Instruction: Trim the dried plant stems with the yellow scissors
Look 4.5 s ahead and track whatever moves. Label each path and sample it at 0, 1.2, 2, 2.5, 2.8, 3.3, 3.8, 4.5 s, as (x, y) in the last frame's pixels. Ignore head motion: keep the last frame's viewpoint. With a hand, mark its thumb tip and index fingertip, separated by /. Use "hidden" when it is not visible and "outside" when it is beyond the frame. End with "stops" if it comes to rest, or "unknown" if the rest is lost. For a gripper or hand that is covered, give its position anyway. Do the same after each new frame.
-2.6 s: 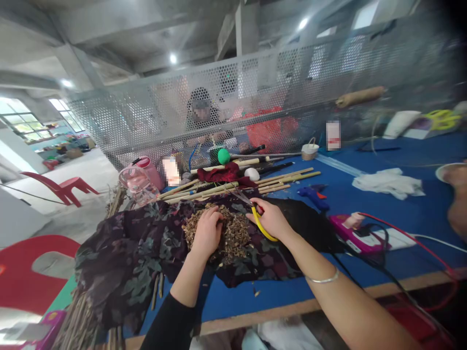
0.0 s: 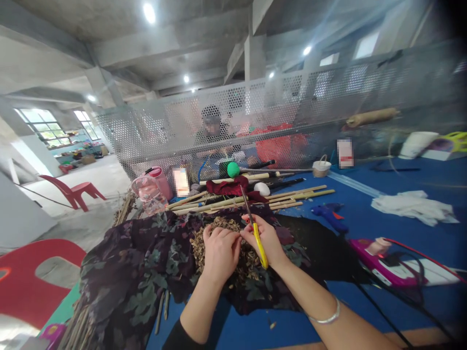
yellow-handled scissors: (255, 228) (241, 243) (252, 232) (256, 229) (255, 228) (241, 244) stops
left hand: (238, 239)/(242, 239) (225, 233)/(230, 233) (235, 238)/(236, 245) (241, 242)/(245, 244) (240, 241)/(245, 246) (225, 232)/(231, 237) stops
right hand: (240, 232)/(242, 219) (229, 257)/(233, 227) (238, 233)/(237, 226) (242, 231)/(242, 223) (240, 231)/(242, 222) (228, 259)/(230, 229) stops

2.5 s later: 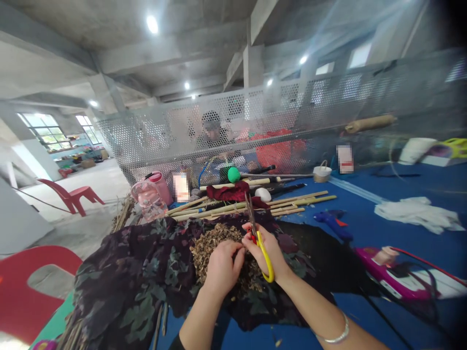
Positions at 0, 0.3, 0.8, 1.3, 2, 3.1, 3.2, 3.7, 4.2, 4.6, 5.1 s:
yellow-handled scissors: (258, 236) (257, 236) (243, 253) stops
left hand: (243, 250)/(247, 253) (242, 250)/(247, 255) (226, 240)/(232, 245) (227, 242)/(234, 247) (227, 242)/(232, 249) (226, 243)/(233, 243) (226, 243)/(232, 245) (225, 241)/(230, 248) (226, 240)/(229, 247) (224, 243)/(229, 240) (224, 243)/(230, 251)
right hand: (244, 239)/(244, 230) (242, 238)/(243, 230) (230, 269)/(231, 237) (229, 272)/(231, 237) (228, 269)/(230, 239) (230, 272)/(232, 239) (230, 272)/(232, 239) (230, 270)/(232, 243) (231, 269)/(232, 242) (232, 270)/(233, 239) (231, 269)/(234, 243)

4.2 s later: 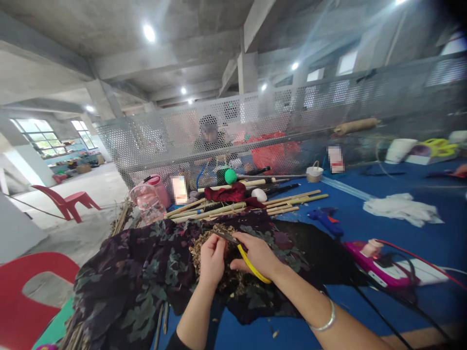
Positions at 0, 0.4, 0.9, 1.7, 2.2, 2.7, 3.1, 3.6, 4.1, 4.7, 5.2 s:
yellow-handled scissors: (241, 249) (241, 249) (241, 250) (261, 232) (260, 230) (258, 229) (253, 233) (251, 233) (242, 248) stops
left hand: (224, 237)/(227, 245) (222, 241)/(227, 238) (223, 240)/(228, 248) (237, 244)/(238, 241) (232, 240)/(235, 240) (249, 263)/(248, 251) (225, 239)/(228, 236) (222, 229)/(224, 230) (226, 234)/(228, 238) (218, 237)/(222, 248) (220, 237)/(222, 246)
right hand: (230, 265)/(230, 240) (230, 266)/(231, 237) (230, 265)/(232, 241) (254, 239)/(248, 234) (250, 237)/(248, 229) (246, 235)/(247, 229) (241, 239)/(244, 232) (240, 241)/(242, 230) (231, 263)/(232, 234) (230, 261)/(234, 248) (231, 252)/(235, 246)

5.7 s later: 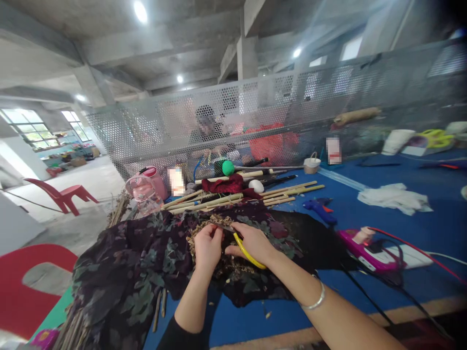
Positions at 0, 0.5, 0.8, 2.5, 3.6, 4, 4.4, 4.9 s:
yellow-handled scissors: (236, 237) (236, 235) (236, 236) (256, 227) (255, 220) (254, 220) (253, 223) (243, 230)
left hand: (220, 227)/(223, 233) (217, 222)/(216, 223) (222, 225)/(220, 226) (230, 234)/(232, 232) (256, 259)/(265, 253) (258, 258)/(260, 261) (254, 257)/(258, 260) (223, 219)/(224, 226)
right hand: (226, 250)/(229, 228) (227, 247)/(230, 228) (225, 251)/(228, 226) (248, 239)/(244, 232) (242, 224)/(244, 218) (242, 226)/(243, 220) (241, 227)/(242, 221) (234, 237)/(235, 222)

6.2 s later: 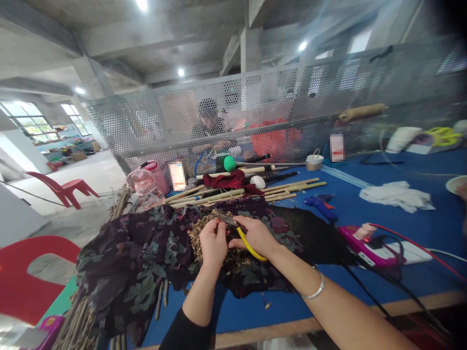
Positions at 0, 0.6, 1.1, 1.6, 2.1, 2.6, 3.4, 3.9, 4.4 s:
left hand: (223, 222)/(228, 227) (223, 224)/(225, 221) (222, 224)/(228, 227) (223, 218)/(222, 217) (219, 218)/(213, 213) (224, 222)/(215, 218) (225, 220)/(215, 221) (224, 221)/(214, 226) (222, 221)/(212, 227)

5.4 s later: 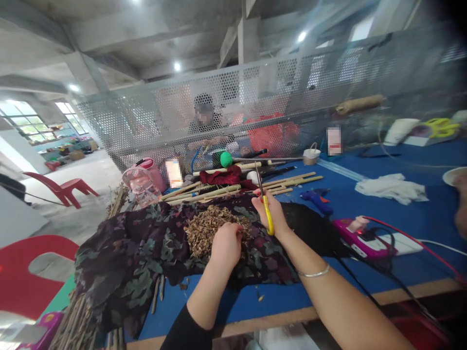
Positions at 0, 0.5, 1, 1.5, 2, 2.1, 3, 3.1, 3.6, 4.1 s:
yellow-handled scissors: (265, 201) (263, 202) (257, 206) (242, 217) (240, 218) (240, 218) (232, 225) (232, 225) (232, 224) (241, 219)
left hand: (238, 234)/(242, 229) (240, 226)/(244, 227) (232, 219)/(235, 219) (213, 216)/(215, 214) (214, 215)/(215, 214) (214, 214)/(214, 212) (220, 216)/(221, 216) (221, 217)/(221, 217) (219, 216)/(221, 218) (226, 224)/(228, 226)
right hand: (253, 199)/(254, 196) (250, 200)/(252, 196) (245, 205)/(246, 200) (231, 220)/(232, 211) (230, 221)/(232, 211) (229, 222)/(232, 211) (221, 238)/(224, 215) (220, 238)/(223, 214) (221, 236)/(223, 216) (229, 222)/(228, 213)

